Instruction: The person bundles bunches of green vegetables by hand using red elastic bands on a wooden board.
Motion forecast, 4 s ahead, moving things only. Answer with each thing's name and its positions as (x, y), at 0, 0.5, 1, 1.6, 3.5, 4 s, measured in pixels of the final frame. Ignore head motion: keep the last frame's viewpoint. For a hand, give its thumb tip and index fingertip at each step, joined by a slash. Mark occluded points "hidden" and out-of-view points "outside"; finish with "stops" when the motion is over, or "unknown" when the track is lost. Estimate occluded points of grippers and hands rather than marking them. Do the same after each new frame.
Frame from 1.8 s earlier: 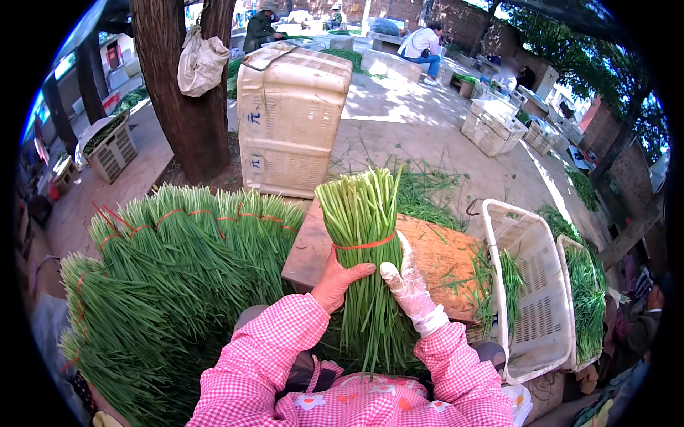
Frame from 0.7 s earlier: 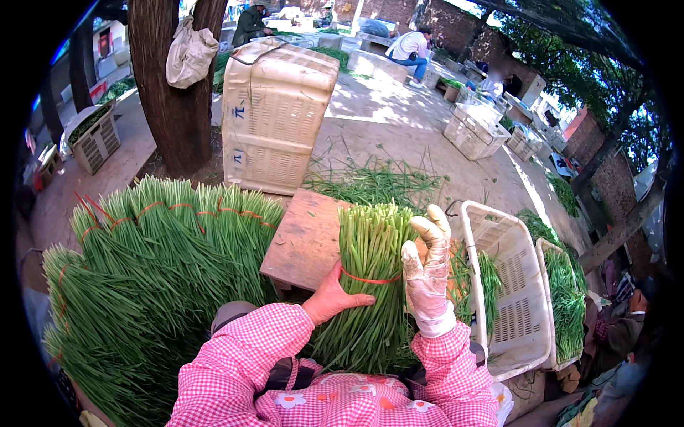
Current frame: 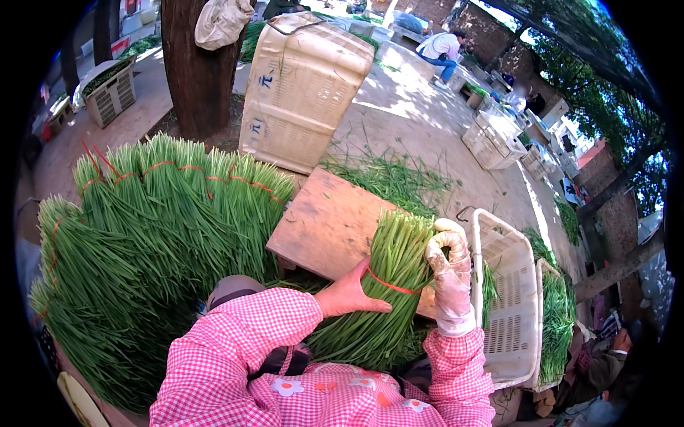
bunch of green chives with red band: (385, 297) (384, 297) (385, 298) (419, 254) (369, 261) (374, 267)
left hand: (390, 310)/(386, 254) (391, 304)/(380, 262) (389, 310)/(385, 255) (363, 224)/(393, 243) (354, 272)/(349, 254) (367, 287)/(365, 268)
right hand: (430, 249)/(433, 248) (465, 237)/(460, 226) (381, 322)/(398, 281) (429, 293)/(424, 287) (511, 263)/(537, 233) (427, 250)/(435, 239)

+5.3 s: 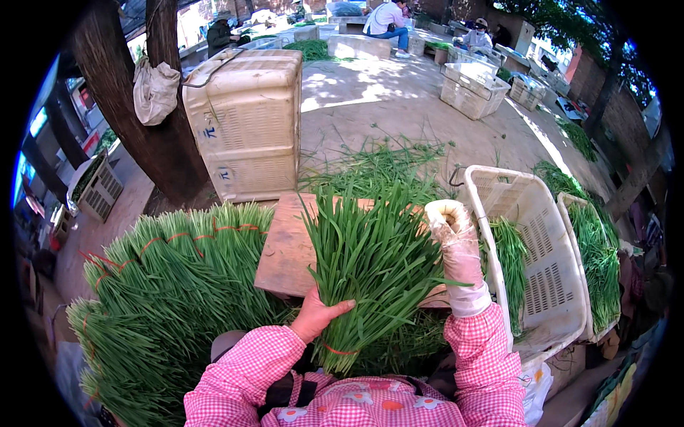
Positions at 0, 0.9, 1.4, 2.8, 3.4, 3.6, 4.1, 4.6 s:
bunch of green chives with red band: (361, 278) (375, 291) (375, 296) (343, 266) (332, 262) (334, 257) (358, 256) (356, 259)
left hand: (352, 304)/(349, 284) (357, 316)/(353, 295) (357, 319)/(354, 298) (321, 273)/(321, 261) (297, 262)/(306, 255) (293, 254)/(307, 248) (299, 255)/(320, 244) (338, 271)/(330, 252)
right hand: (428, 219)/(429, 212) (491, 196)/(474, 192) (421, 227)/(424, 220) (356, 290)/(353, 258) (447, 236)/(454, 224) (394, 294)/(408, 271) (381, 257)/(374, 252) (376, 268)/(373, 260)

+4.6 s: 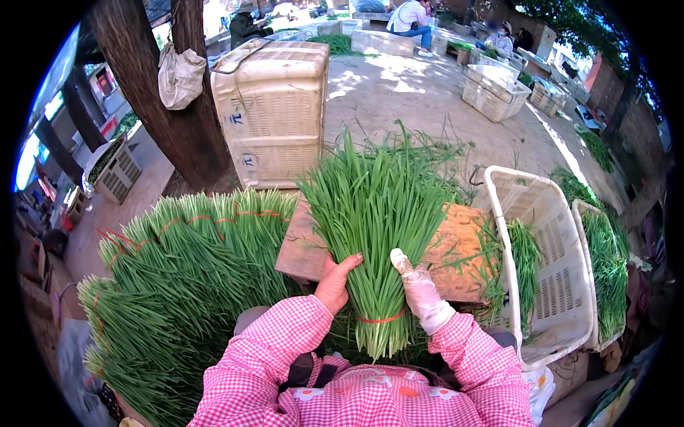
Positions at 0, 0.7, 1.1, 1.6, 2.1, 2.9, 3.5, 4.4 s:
bunch of green chives with red band: (378, 248) (376, 257) (372, 260) (374, 262) (374, 262) (378, 263) (381, 261) (378, 267)
left hand: (361, 258)/(352, 239) (362, 266)/(357, 249) (362, 269)/(358, 253) (364, 272)/(360, 255) (364, 272)/(359, 254) (373, 283)/(367, 261) stops
right hand: (398, 257)/(394, 250) (398, 265)/(401, 260) (377, 267)/(376, 254) (388, 257)/(395, 242) (392, 259)/(390, 235) (390, 254)/(391, 229) (445, 252)/(443, 243) (406, 253)/(405, 236)

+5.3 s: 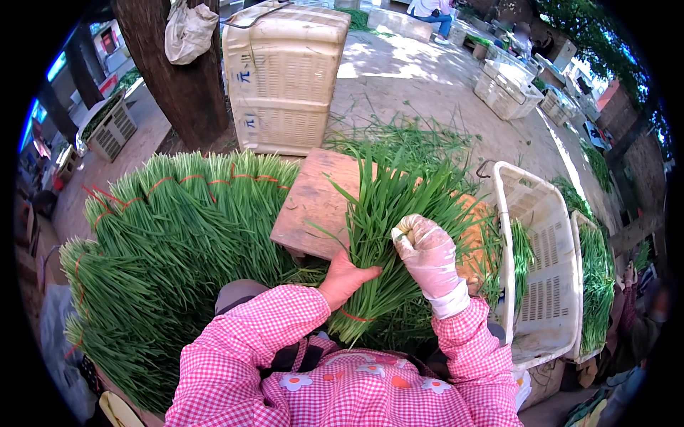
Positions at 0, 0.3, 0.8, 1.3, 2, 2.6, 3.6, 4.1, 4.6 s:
bunch of green chives with red band: (387, 248) (378, 231) (380, 219) (389, 228) (386, 234) (381, 239) (380, 249) (371, 239) (373, 238)
left hand: (379, 269)/(375, 245) (363, 249)/(361, 229) (353, 230)/(357, 214) (387, 257)/(358, 210) (370, 244)/(369, 225) (365, 251)/(361, 227) (372, 256)/(369, 239) (362, 244)/(357, 229) (361, 245)/(357, 230)
right hand: (397, 234)/(403, 228) (522, 222)/(512, 213) (413, 245)/(398, 228) (399, 243)/(400, 232) (406, 247)/(399, 239) (456, 217)/(467, 205) (402, 237)/(397, 226) (389, 250)/(400, 242) (392, 246)/(398, 242)

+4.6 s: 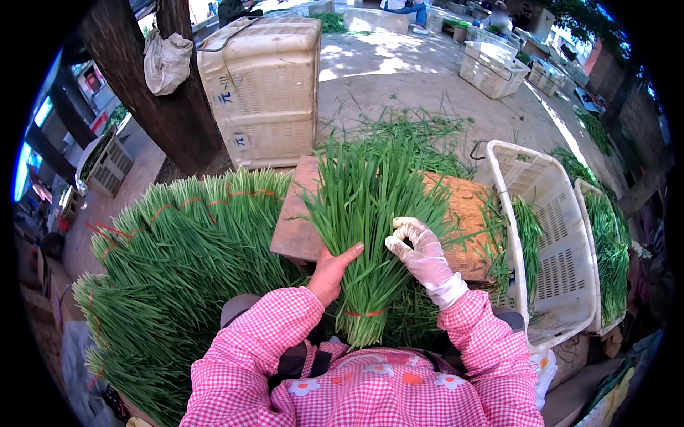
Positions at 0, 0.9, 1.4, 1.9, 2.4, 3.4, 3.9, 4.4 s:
bunch of green chives with red band: (371, 237) (364, 233) (354, 220) (375, 226) (376, 224) (374, 229) (371, 220) (374, 221)
left hand: (360, 245)/(355, 231) (353, 224)/(350, 215) (326, 210)/(327, 205) (353, 235)/(351, 219) (345, 225)/(344, 215) (348, 227)/(347, 218) (327, 215)/(343, 209) (334, 221)/(341, 212)
right hand: (390, 243)/(396, 238) (381, 240)/(382, 236) (404, 260)/(419, 223) (409, 223)/(434, 195) (493, 213)/(510, 197) (466, 291)/(446, 279) (412, 254)/(415, 227) (455, 229)/(459, 207)

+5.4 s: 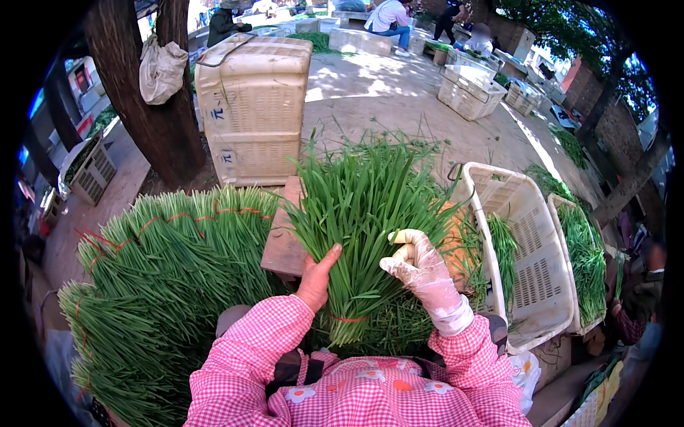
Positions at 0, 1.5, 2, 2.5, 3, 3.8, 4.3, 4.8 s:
bunch of green chives with red band: (359, 243) (365, 252) (340, 237) (369, 229) (374, 260) (355, 237) (344, 240) (352, 245)
left hand: (336, 246)/(335, 236) (345, 253)/(342, 243) (294, 221)/(314, 218) (270, 216)/(306, 223) (342, 321)/(295, 258) (335, 253)/(347, 243) (345, 259)/(331, 243) (353, 268)/(335, 247)
right hand: (385, 262)/(395, 240) (414, 227)/(416, 222) (431, 248)/(440, 232) (415, 257)/(375, 268) (419, 271)/(383, 288) (381, 291)/(364, 267) (360, 270)/(362, 246) (367, 263)/(375, 249)

